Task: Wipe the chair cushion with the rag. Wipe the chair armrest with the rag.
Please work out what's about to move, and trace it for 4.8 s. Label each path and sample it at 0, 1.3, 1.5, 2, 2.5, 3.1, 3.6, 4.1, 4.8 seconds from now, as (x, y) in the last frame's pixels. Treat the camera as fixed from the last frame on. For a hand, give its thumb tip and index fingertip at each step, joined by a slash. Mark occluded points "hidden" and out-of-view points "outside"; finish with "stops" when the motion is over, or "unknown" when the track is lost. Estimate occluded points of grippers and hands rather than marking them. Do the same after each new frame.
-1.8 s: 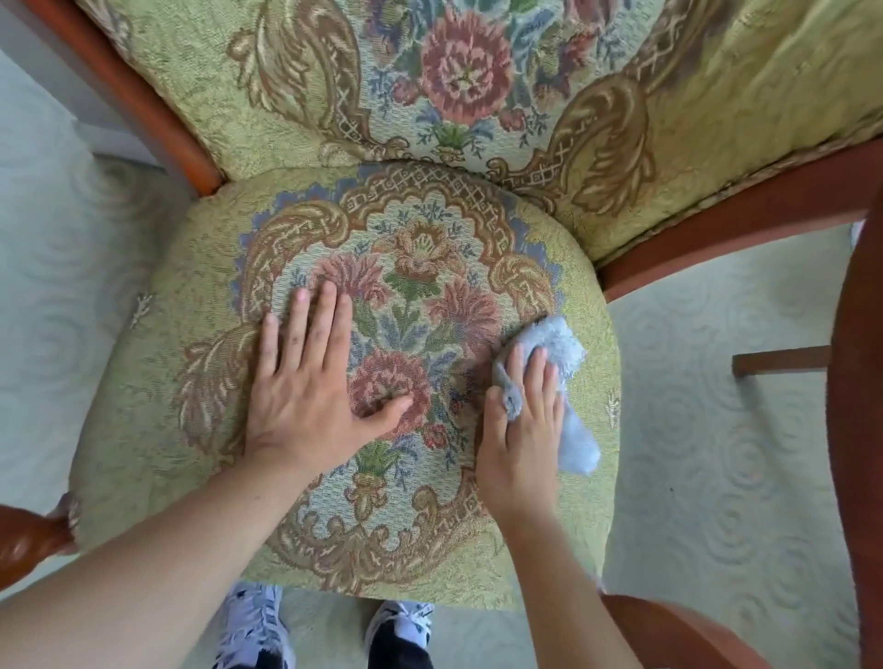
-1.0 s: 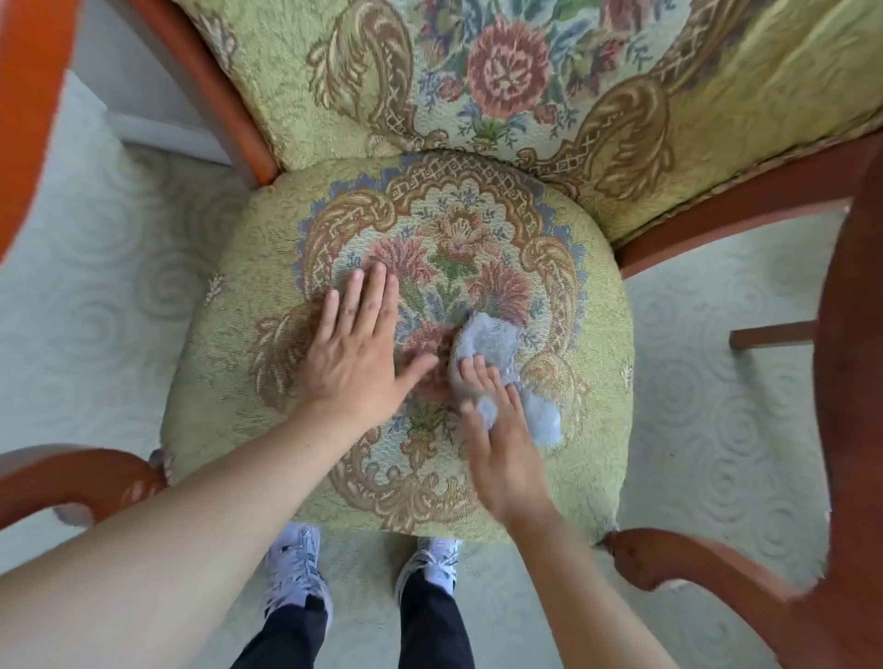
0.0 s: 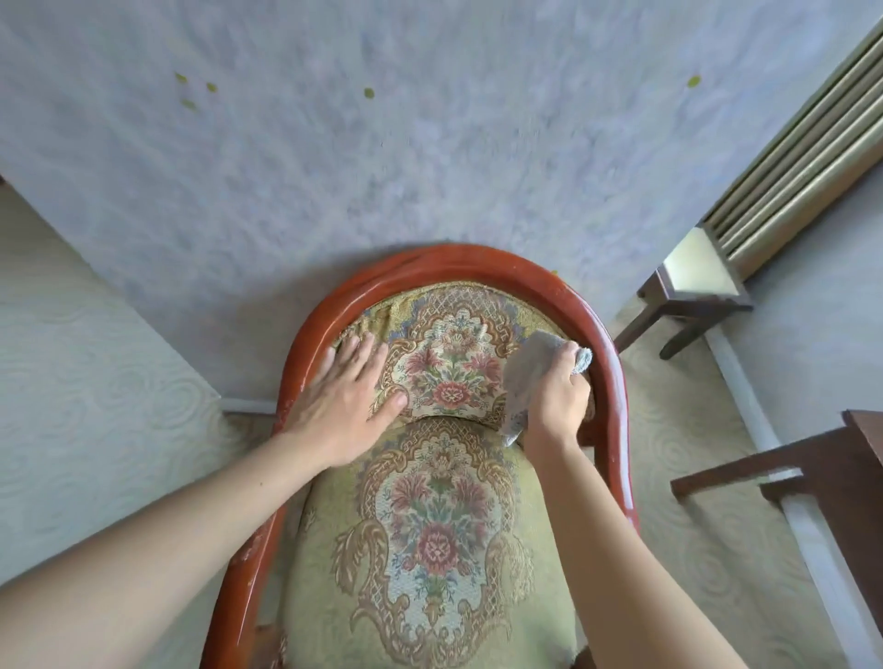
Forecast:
grey rag: (535, 375) (452, 313) (513, 327) (496, 312) (535, 322) (432, 312) (548, 290) (541, 274) (382, 278)
left hand: (405, 390)/(383, 334) (436, 352)/(420, 295) (443, 350)/(417, 295) (453, 363)/(420, 298) (447, 362)/(419, 298) (429, 366)/(397, 310) (369, 316)/(327, 259) (379, 308)/(351, 281) (358, 301)/(356, 280)
right hand: (574, 342)/(548, 358) (463, 307)/(447, 329) (541, 316)/(518, 320) (478, 310)/(499, 300) (564, 313)/(536, 329) (430, 305)/(423, 311) (580, 274)/(551, 304) (524, 263)/(545, 252) (367, 314)/(364, 276)

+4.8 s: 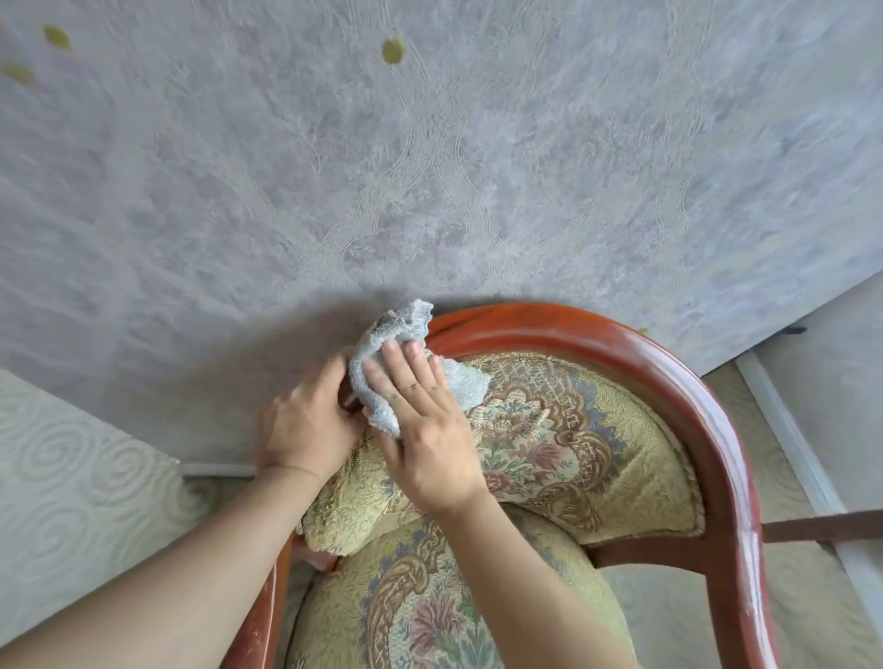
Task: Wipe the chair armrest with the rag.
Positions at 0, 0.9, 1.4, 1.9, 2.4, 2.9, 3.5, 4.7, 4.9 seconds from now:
grey rag: (403, 359) (526, 331) (640, 357) (637, 357) (377, 382) (488, 320) (699, 405) (535, 374) (507, 374)
left hand: (366, 397)/(360, 358) (397, 391)/(357, 353) (398, 392)/(363, 354) (395, 393)/(360, 354) (360, 395)/(346, 360) (396, 394)/(361, 354) stops
right hand: (381, 416)/(375, 358) (490, 361)/(511, 325) (617, 383)/(648, 344) (600, 375)/(631, 347) (375, 438)/(361, 382) (464, 357)/(481, 320) (711, 408)/(715, 412) (510, 397)/(527, 371) (493, 401)/(505, 369)

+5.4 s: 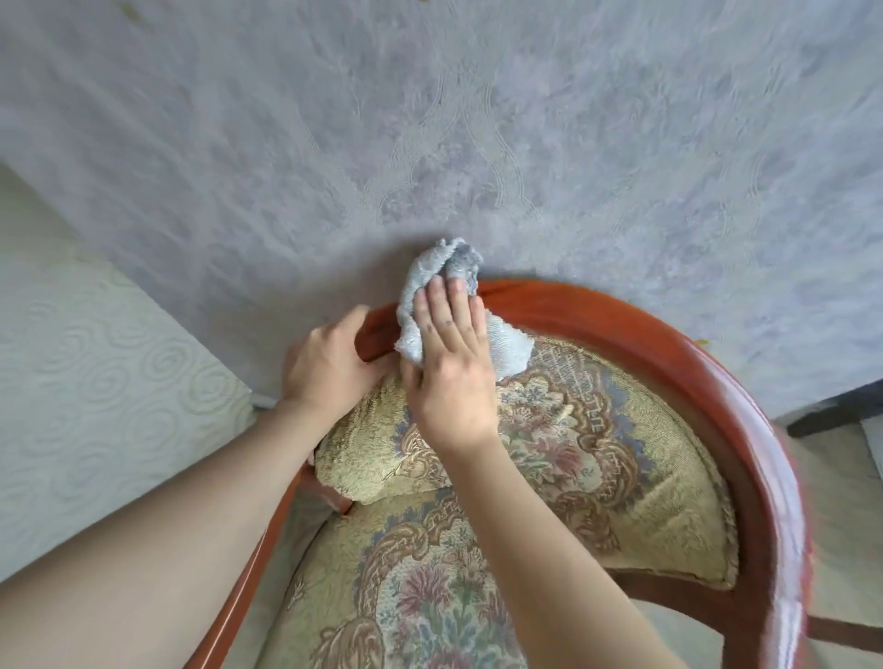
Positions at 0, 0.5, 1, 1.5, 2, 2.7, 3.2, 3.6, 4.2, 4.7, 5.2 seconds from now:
grey rag: (455, 306) (356, 399) (202, 658) outside (194, 655) outside (242, 531) (240, 519) (272, 454) (296, 382) (273, 424)
left hand: (402, 349)/(376, 322) (207, 504)/(192, 457) outside outside outside outside outside (250, 617)/(196, 628) (240, 616)/(196, 639) stops
right hand: (411, 348)/(429, 294) (356, 356)/(369, 410) (192, 666)/outside outside (176, 646)/(218, 586) outside (225, 561)/(216, 521) (247, 552)/(216, 515) (253, 473)/(260, 422) (297, 384)/(301, 348) (269, 444)/(257, 420)

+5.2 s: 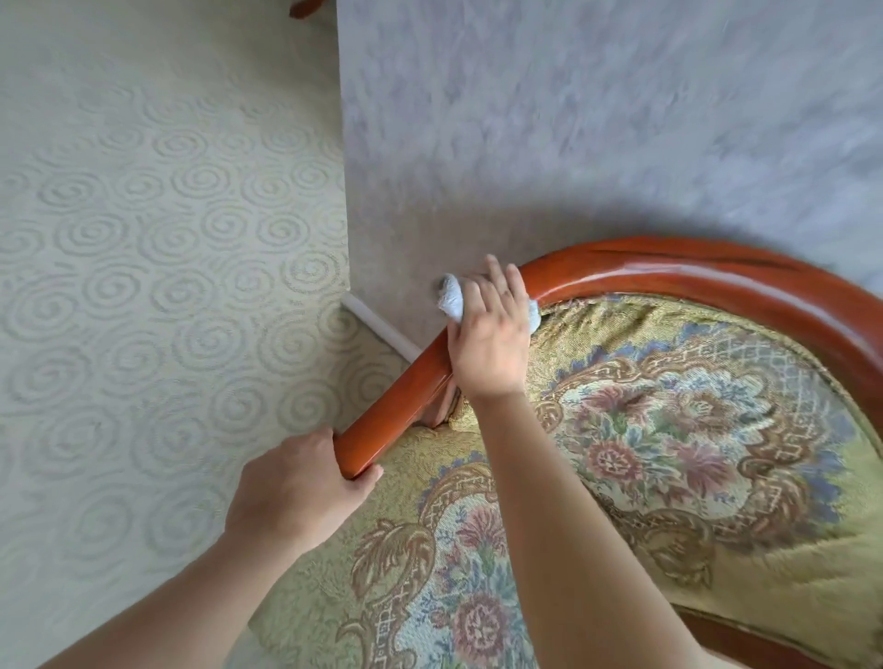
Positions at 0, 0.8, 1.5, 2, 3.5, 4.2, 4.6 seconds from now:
grey rag: (476, 302) (436, 355) (395, 377) (533, 263) (414, 404) (785, 547) outside
left hand: (384, 457)/(340, 456) (383, 458)/(335, 453) (379, 458)/(334, 458) (382, 457)/(339, 455) (381, 460)/(341, 470) (728, 482)/(697, 390) outside
right hand: (466, 319)/(462, 292) (425, 363)/(428, 324) (408, 389)/(403, 349) (544, 273)/(558, 236) (433, 432)/(431, 384) (819, 592)/(805, 546) outside

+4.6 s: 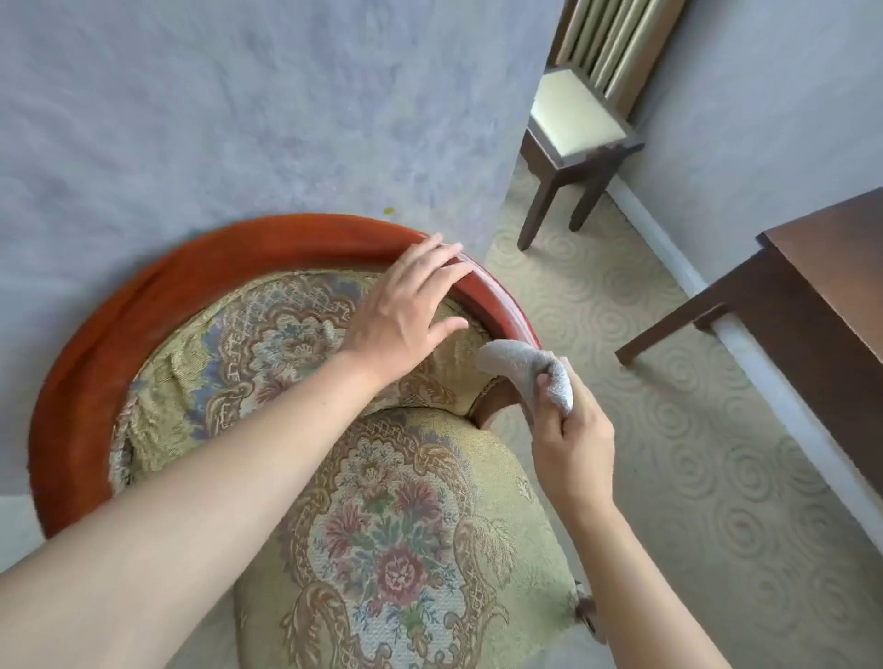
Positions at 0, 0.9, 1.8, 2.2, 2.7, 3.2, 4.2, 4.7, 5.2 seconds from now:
grey rag: (528, 371) (473, 274) (530, 345) (574, 458) (690, 511) (584, 490) (562, 439) (675, 629) (561, 436)
left hand: (461, 322)/(455, 263) (470, 280)/(433, 255) (471, 307)/(427, 259) (516, 372)/(522, 313) (538, 425)/(539, 375) (539, 424)/(537, 372) (553, 388)/(528, 369) (537, 421)/(524, 368) (552, 387)/(528, 370)
right hand: (549, 383)/(541, 360) (461, 314)/(481, 257) (526, 383)/(548, 334) (563, 475)/(594, 433) (676, 535)/(719, 509) (537, 458)/(597, 452) (514, 403)/(577, 406) (658, 637)/(696, 638) (554, 415)/(572, 400)

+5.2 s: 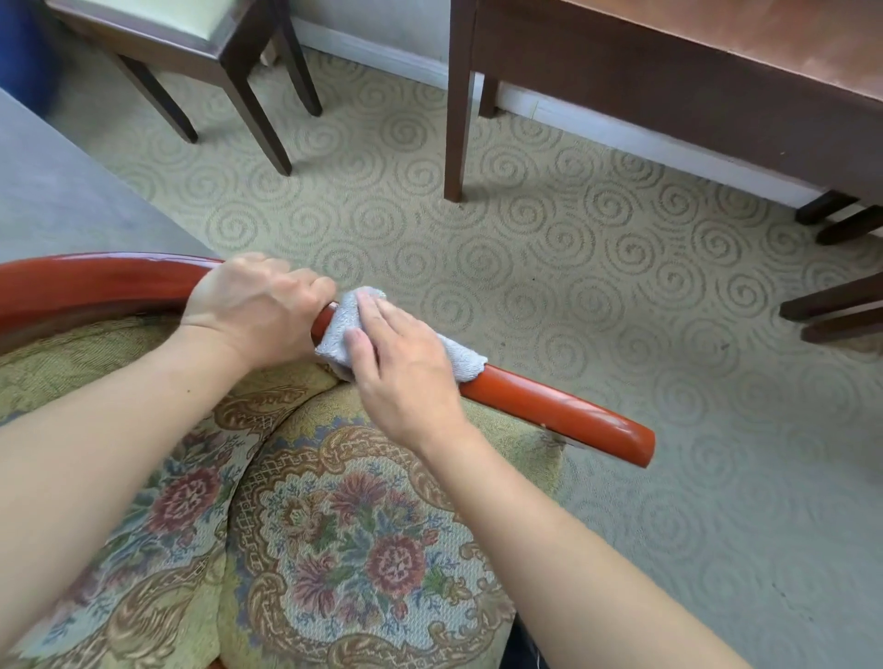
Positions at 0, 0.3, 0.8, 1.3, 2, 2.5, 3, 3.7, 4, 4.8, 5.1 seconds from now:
grey rag: (386, 342) (573, 412) (418, 351) (560, 405) (450, 361) (484, 371) (561, 398) (500, 373) (579, 409) (523, 379) (599, 417)
left hand: (332, 305)/(298, 308) (354, 350)/(303, 307) (340, 333)/(292, 307) (356, 345)/(297, 304) (365, 351)/(300, 308) (362, 345)/(294, 307) (362, 347)/(297, 307) (368, 351)/(299, 307) (363, 351)/(298, 309) (366, 355)/(309, 308) (370, 361)/(338, 290)
right hand: (356, 332)/(370, 297) (581, 412)/(577, 383) (387, 365)/(396, 329) (552, 407)/(566, 381) (417, 338)/(435, 341) (456, 329)/(458, 359) (564, 369)/(567, 403) (452, 352)/(487, 372) (573, 378)/(572, 396) (493, 375)/(514, 387) (610, 420)/(609, 423)

